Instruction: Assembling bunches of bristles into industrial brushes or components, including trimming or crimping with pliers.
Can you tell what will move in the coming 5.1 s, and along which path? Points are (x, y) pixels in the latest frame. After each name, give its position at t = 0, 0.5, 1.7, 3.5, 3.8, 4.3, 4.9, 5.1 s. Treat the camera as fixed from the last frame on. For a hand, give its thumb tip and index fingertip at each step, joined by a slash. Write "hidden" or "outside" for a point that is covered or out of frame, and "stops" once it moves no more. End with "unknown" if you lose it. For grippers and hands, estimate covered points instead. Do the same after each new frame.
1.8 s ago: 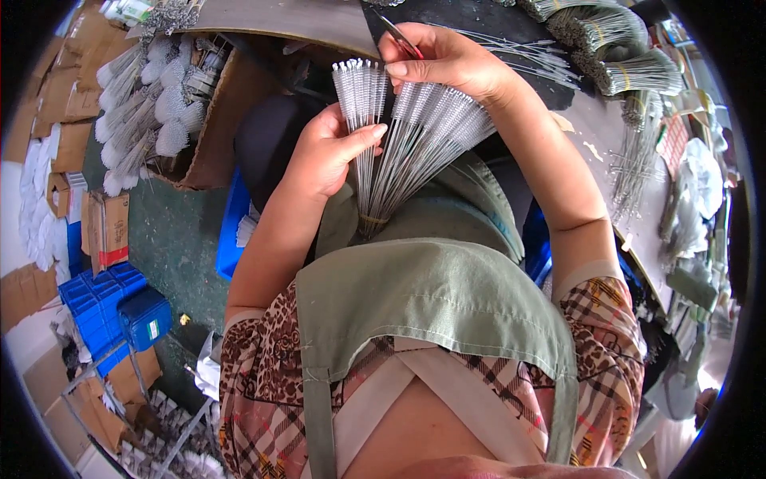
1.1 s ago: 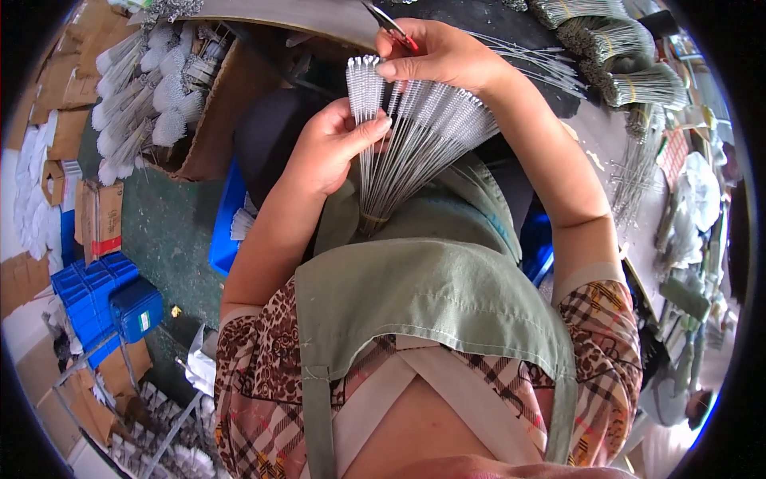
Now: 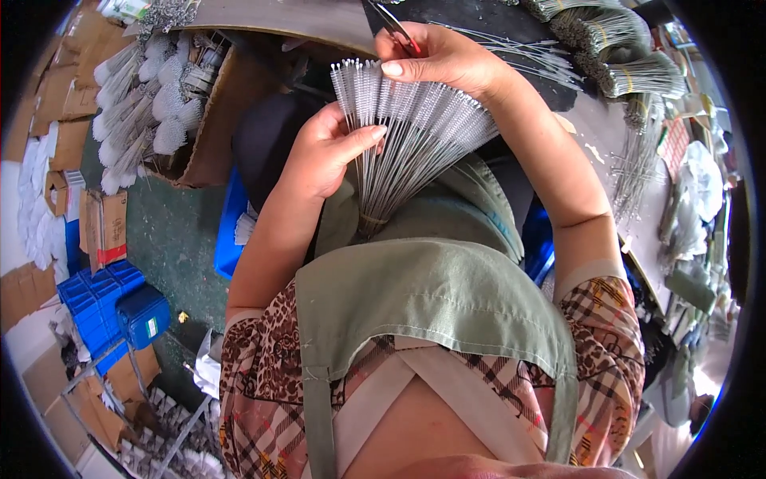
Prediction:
fanned bundle of white wire brushes: (401, 138) (406, 139) (409, 140) (186, 243) (283, 265) (260, 238) hidden hidden
red-handled thread snips: (400, 34) (405, 37) (398, 40) (249, 433) (344, 120) (560, 65) (618, 92) (635, 103)
left hand: (378, 129)/(381, 109) (376, 127)/(380, 112) (368, 121)/(376, 114) (190, 258)/(187, 247) (302, 265)/(296, 271) (265, 248)/(258, 241) (268, 213)/(268, 212) (253, 203)/(254, 201)
right hand: (383, 75)/(397, 72) (387, 76)/(389, 69) (381, 79)/(381, 69) (301, 358)/(269, 321) (357, 128)/(343, 149) (537, 74)/(529, 95) (613, 57)/(651, 78) (619, 60)/(662, 86)

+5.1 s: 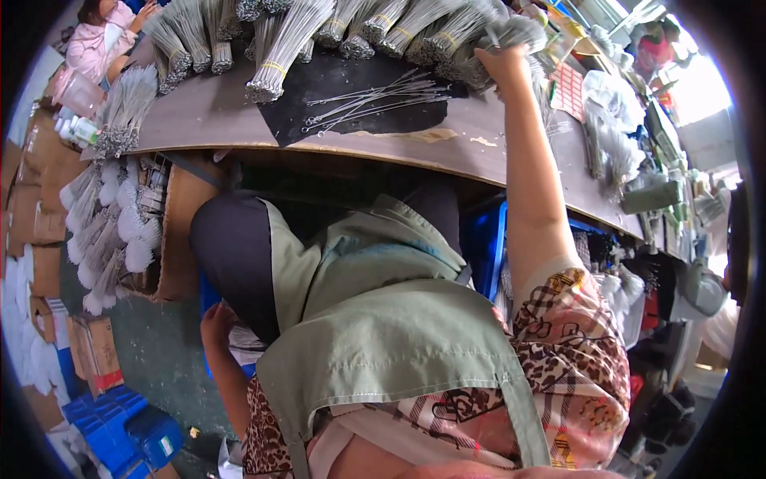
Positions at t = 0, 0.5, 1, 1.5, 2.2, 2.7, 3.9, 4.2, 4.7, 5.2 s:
red-handled thread snips: (471, 76) (517, 74) (422, 117) (338, 167) (342, 167) (352, 168) (348, 168) (335, 186) (471, 49) (545, 72)
round bundle of white wire brushes: (509, 42) (478, 43) (261, 173) (283, 188) (285, 189) (275, 184) (271, 187) (261, 179) (325, 196) (293, 177)
single thin white wire brush: hidden hidden hidden hidden hidden hidden (313, 201) (319, 182) (406, 97) hidden
left hand: (222, 302)/(223, 301) (199, 218)/(187, 196) (302, 182)/(284, 158) (314, 203)/(319, 191) (315, 212)/(311, 185) (313, 221)/(296, 179) (309, 207)/(296, 186) (300, 199)/(295, 185) (337, 239)/(327, 205) (330, 202)/(310, 176)
right hand: (477, 50)/(526, 46) (459, 83)/(491, 33) (336, 222)/(323, 161) (319, 220)/(299, 162) (324, 213)/(307, 165) (321, 185)/(316, 172) (319, 186)/(319, 183) (314, 201)/(313, 205) (428, 37)/(409, 55) (528, 68)/(521, 62)

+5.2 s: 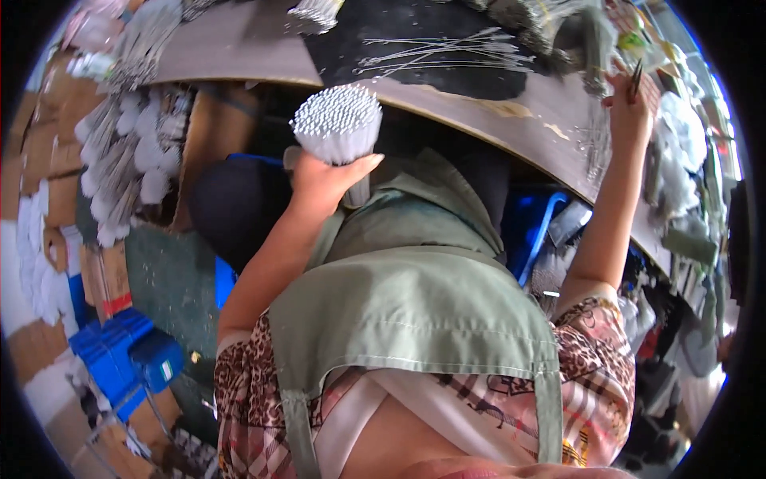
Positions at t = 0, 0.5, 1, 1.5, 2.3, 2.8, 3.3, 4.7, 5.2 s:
red-handled thread snips: (634, 81) (402, 106) (428, 117) (405, 132) (403, 128) (403, 128) (394, 139) (420, 145) (432, 135)
round bundle of white wire brushes: (341, 134) (348, 141) (328, 138) (328, 139) (333, 141) (333, 141) stops
left hand: (376, 161)/(356, 126) (365, 179)/(355, 138) (356, 169)/(347, 136) (358, 173)/(355, 132) (359, 177)/(356, 132) unknown
right hand: (620, 70)/(611, 60) (364, 163)/(355, 95) (371, 154)/(380, 121) (359, 153)/(363, 134) (369, 150)/(376, 144) (367, 148)/(370, 142) (369, 145)/(371, 137) (370, 158)/(377, 148) (378, 150)/(380, 138)

